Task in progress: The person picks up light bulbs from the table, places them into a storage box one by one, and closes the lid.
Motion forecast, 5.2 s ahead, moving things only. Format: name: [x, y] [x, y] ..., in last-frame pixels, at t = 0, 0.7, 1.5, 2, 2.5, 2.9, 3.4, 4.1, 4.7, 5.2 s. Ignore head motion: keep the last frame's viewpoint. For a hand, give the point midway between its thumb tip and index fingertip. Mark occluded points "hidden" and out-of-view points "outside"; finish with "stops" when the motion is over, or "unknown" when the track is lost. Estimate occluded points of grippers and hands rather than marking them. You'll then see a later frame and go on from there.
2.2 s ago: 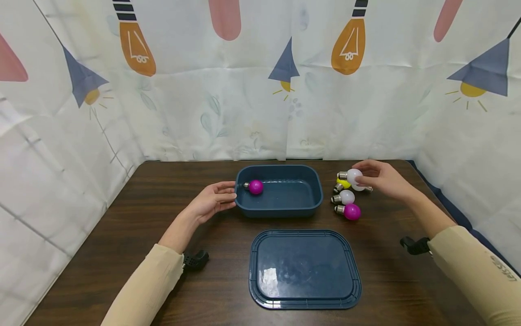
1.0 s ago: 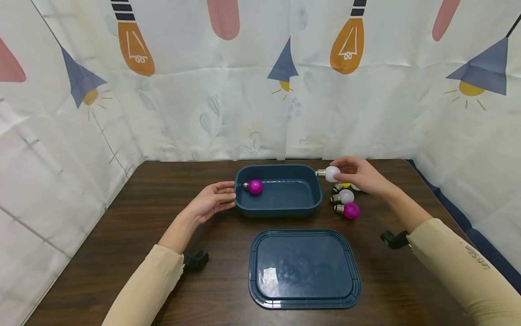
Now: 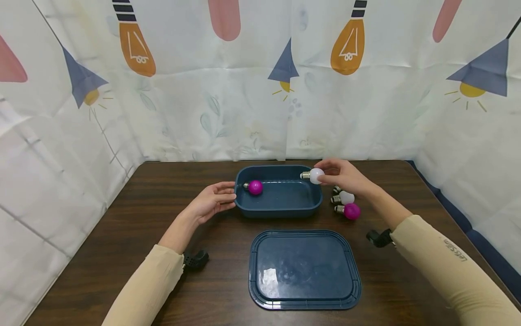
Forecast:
white light bulb: [315, 176] [303, 180] [291, 184] [285, 185] [278, 189] [273, 192] [267, 196] [259, 199] stops
right hand: [310, 174] [297, 178] [286, 182] [279, 183] [272, 186] [267, 190] [260, 194] [253, 196] stops

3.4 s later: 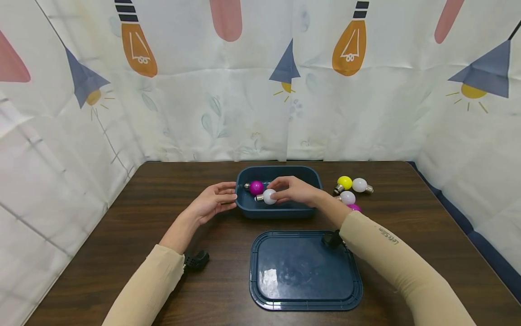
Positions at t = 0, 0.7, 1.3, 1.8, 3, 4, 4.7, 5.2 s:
white light bulb: [268, 197] [260, 199] stops
right hand: [261, 194] [254, 197] [252, 198] [254, 198] [280, 187] [307, 181] [330, 178] [346, 180]

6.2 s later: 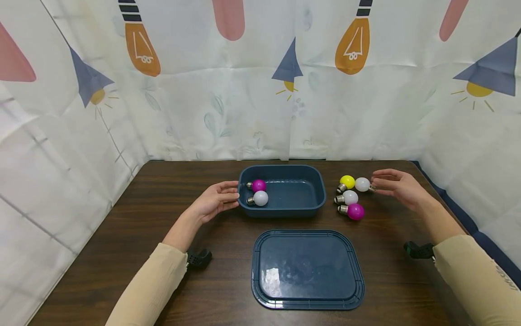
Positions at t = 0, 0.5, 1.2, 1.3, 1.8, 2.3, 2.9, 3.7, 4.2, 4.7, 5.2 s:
white light bulb: [363, 185] [363, 185] [363, 185] [363, 185] [363, 185] [364, 185] [365, 183] [362, 177] [355, 175] [346, 175] [336, 176]
right hand: [369, 178] [368, 177] [360, 179] [359, 179] [356, 183] [358, 182] [360, 179] [357, 174] [351, 172] [341, 173] [331, 173]

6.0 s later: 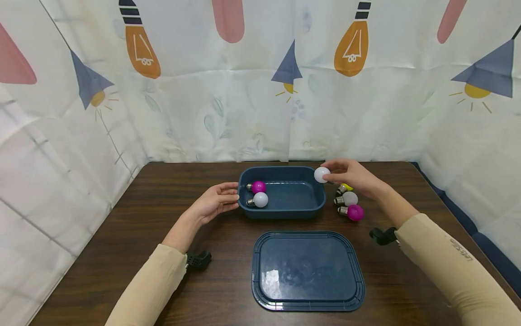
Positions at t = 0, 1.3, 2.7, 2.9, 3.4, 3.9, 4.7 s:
white light bulb: [322, 175] [304, 175] [283, 182] [281, 183] [277, 185] [274, 186] [274, 190]
right hand: [316, 173] [296, 173] [274, 181] [272, 182] [268, 185] stops

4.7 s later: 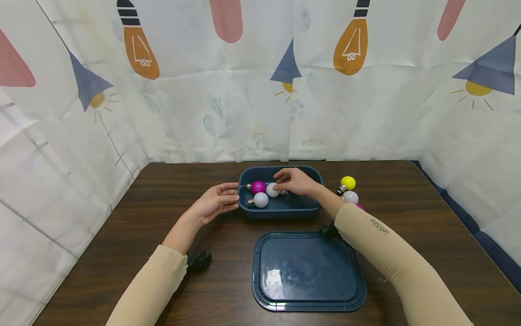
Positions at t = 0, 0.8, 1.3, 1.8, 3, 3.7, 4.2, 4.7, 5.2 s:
right hand: [266, 184] [274, 180] [284, 178] [294, 177] [326, 171] [343, 170] [348, 172] [347, 174] [343, 178]

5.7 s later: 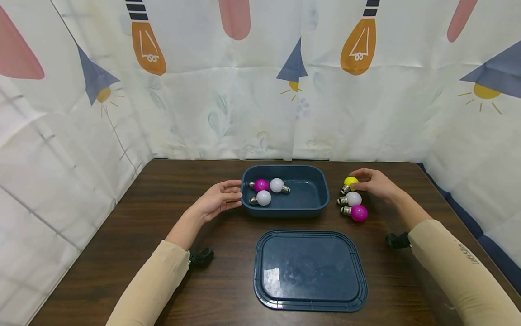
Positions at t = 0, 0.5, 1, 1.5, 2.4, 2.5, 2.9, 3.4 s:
yellow light bulb: [350, 184] [350, 184] [349, 179] [348, 176] [344, 171] [343, 171] [339, 170] [335, 170]
right hand: [344, 181] [344, 182] [344, 176] [343, 172] [338, 168] [337, 168] [334, 168] [329, 168]

